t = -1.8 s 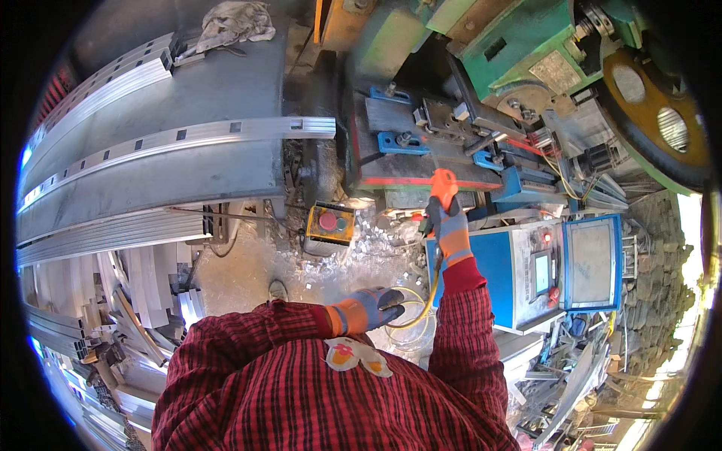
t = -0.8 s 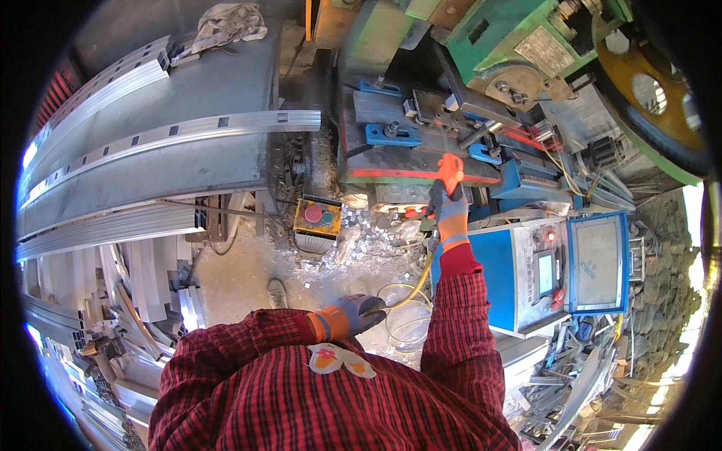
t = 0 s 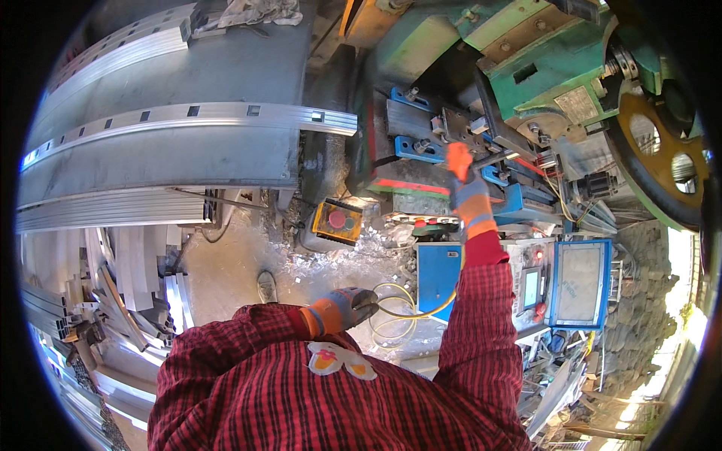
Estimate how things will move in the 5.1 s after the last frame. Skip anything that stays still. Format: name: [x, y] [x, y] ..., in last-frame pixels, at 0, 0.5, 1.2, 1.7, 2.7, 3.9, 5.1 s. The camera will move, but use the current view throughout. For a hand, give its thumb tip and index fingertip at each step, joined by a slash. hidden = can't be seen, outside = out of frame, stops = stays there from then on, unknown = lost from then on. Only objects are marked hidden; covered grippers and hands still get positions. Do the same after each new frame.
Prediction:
orange air blow gun with yellow hose: [458, 160] [466, 195] [481, 212] [467, 208] [263, 249] [267, 278] [256, 252]
left hand: [376, 310]/[374, 297] [387, 322]/[383, 310] [396, 336]/[393, 325] [400, 335]/[390, 327] [194, 270]/[185, 258] [138, 207]/[137, 196] [142, 227]/[145, 206]
right hand: [449, 175]/[456, 166] [441, 209]/[446, 201] [462, 220]/[467, 211] [447, 218]/[446, 215] [263, 263]/[260, 260] [266, 290]/[263, 286] [260, 262]/[256, 265]

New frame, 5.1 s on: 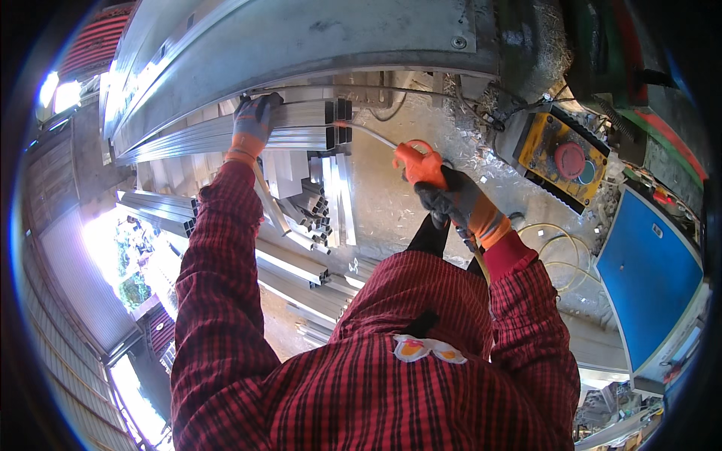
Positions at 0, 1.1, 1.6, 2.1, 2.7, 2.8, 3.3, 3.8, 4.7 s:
orange air blow gun with yellow hose: [420, 165] [425, 168] [420, 174] [419, 148] [423, 167] [418, 169] [427, 233] [570, 348] [646, 377]
left hand: [268, 123]/[268, 100] [266, 115]/[266, 100] [266, 120]/[268, 100] [267, 121]/[268, 97] [265, 110]/[264, 98] [265, 109]/[263, 97] [254, 101]/[257, 93] [290, 141]/[276, 124] [445, 186]/[431, 165]
right hand: [422, 183]/[417, 183] [422, 191]/[419, 188] [410, 167]/[404, 163] [414, 155]/[410, 151] [423, 190]/[421, 187] [418, 193]/[417, 195] [441, 262]/[446, 234] [567, 357]/[574, 354] [645, 377]/[642, 378]

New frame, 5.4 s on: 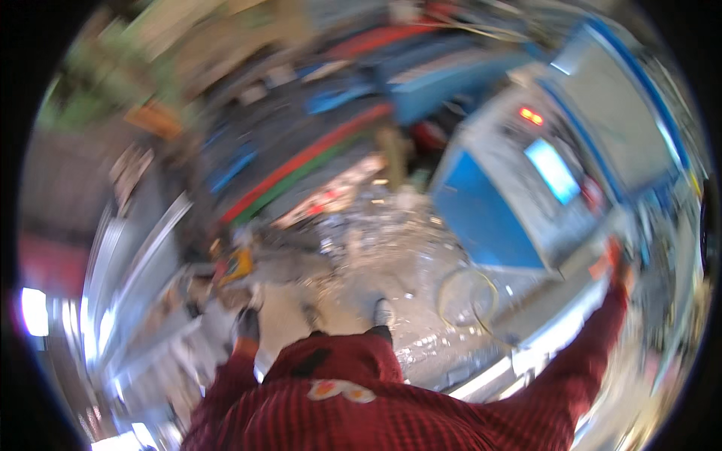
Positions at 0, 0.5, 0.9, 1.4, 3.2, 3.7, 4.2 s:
orange air blow gun with yellow hose: [611, 254] [572, 274] [516, 297] [402, 328] hidden hidden hidden
aluminium rail with square holes: [138, 262] [138, 262] [138, 262] [142, 261] [87, 294] [85, 289] [95, 277]
left hand: [257, 310]/[259, 308] [238, 334]/[237, 329] [192, 354]/[191, 346] [149, 327]/[154, 319] [80, 300]/[82, 298] [78, 296]/[80, 293] [81, 295]/[81, 287]
right hand: [626, 250]/[633, 241] [457, 233]/[455, 214] [194, 271]/[186, 257] [171, 230]/[168, 204] [101, 239]/[90, 227] [96, 238]/[86, 233] [95, 210]/[94, 199]

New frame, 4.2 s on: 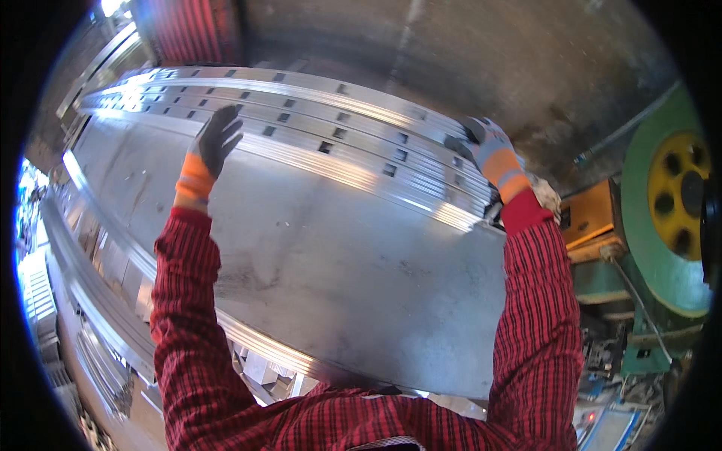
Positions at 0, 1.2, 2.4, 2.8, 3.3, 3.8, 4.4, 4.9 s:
plain ribbed aluminium rail: hidden hidden [258, 325] [234, 322] [213, 334] [195, 336] [203, 261] [214, 261]
left hand: [214, 123]/[226, 108] [203, 299]/[189, 291] [244, 340]/[248, 334] [233, 331]/[234, 322] [226, 319]/[242, 317] [211, 334]/[230, 327] [243, 299]/[253, 284] [275, 301]/[293, 293]
right hand: [457, 142]/[463, 123] [445, 269]/[446, 243] [422, 379]/[424, 376] [436, 388]/[437, 384] [449, 415]/[453, 414] [411, 427]/[419, 405] [454, 364]/[469, 347] [463, 360]/[475, 347]

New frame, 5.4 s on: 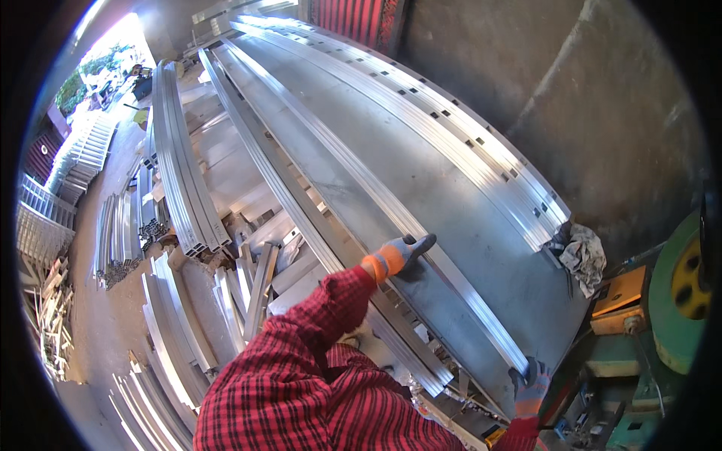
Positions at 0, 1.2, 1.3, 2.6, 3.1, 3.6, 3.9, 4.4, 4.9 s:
plain ribbed aluminium rail: [378, 192] [407, 233] [414, 242] [467, 277] [465, 274] [466, 275] [467, 278] [449, 289] [464, 313]
left hand: [428, 244]/[419, 254] [405, 229]/[420, 217] [409, 226]/[425, 218] [379, 203]/[415, 180] [385, 186]/[402, 172] [387, 178]/[406, 168] [396, 185]/[417, 175] [394, 204]/[415, 194] [439, 256]/[467, 245]
right hand: [511, 375]/[528, 360] [484, 324]/[491, 315] [492, 327]/[496, 321] [549, 388]/[566, 377] [540, 373]/[556, 361] [542, 374]/[556, 362] [542, 376]/[558, 363] [523, 366]/[545, 346] [541, 379]/[553, 366]

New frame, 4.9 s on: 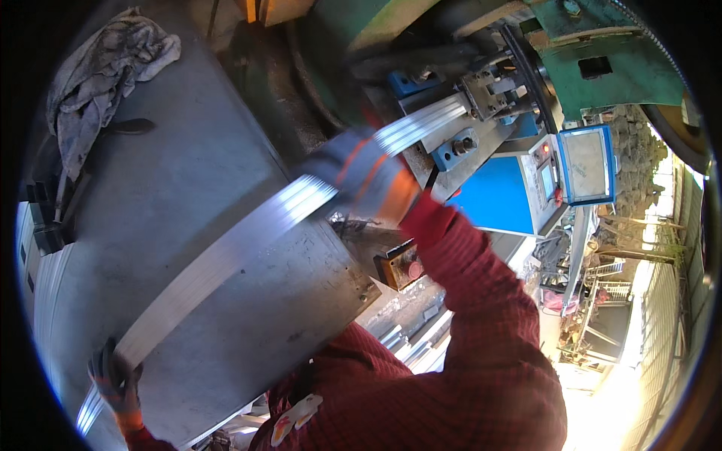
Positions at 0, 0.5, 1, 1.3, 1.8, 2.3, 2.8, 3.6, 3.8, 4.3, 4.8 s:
plain ribbed aluminium rail: [192, 288] [188, 285] [200, 285] [183, 281] [166, 280] [127, 385] stops
left hand: [132, 374]/[107, 348] [138, 356]/[116, 326] [167, 338]/[138, 306] [173, 323]/[144, 291] [188, 320]/[154, 305] [227, 358]/[219, 345] [236, 348]/[220, 341] [247, 339]/[230, 333] [245, 340]/[228, 334] [238, 347]/[225, 341] [230, 348]/[215, 338]
right hand: [318, 205]/[299, 172] [255, 260]/[241, 221] [285, 253]/[266, 198] [279, 209]/[273, 180] [269, 180]/[277, 144] [415, 278]/[416, 260] [414, 256]/[410, 244] [345, 300]/[336, 286] [345, 303]/[334, 289] [339, 305]/[328, 293] [336, 311]/[327, 297]

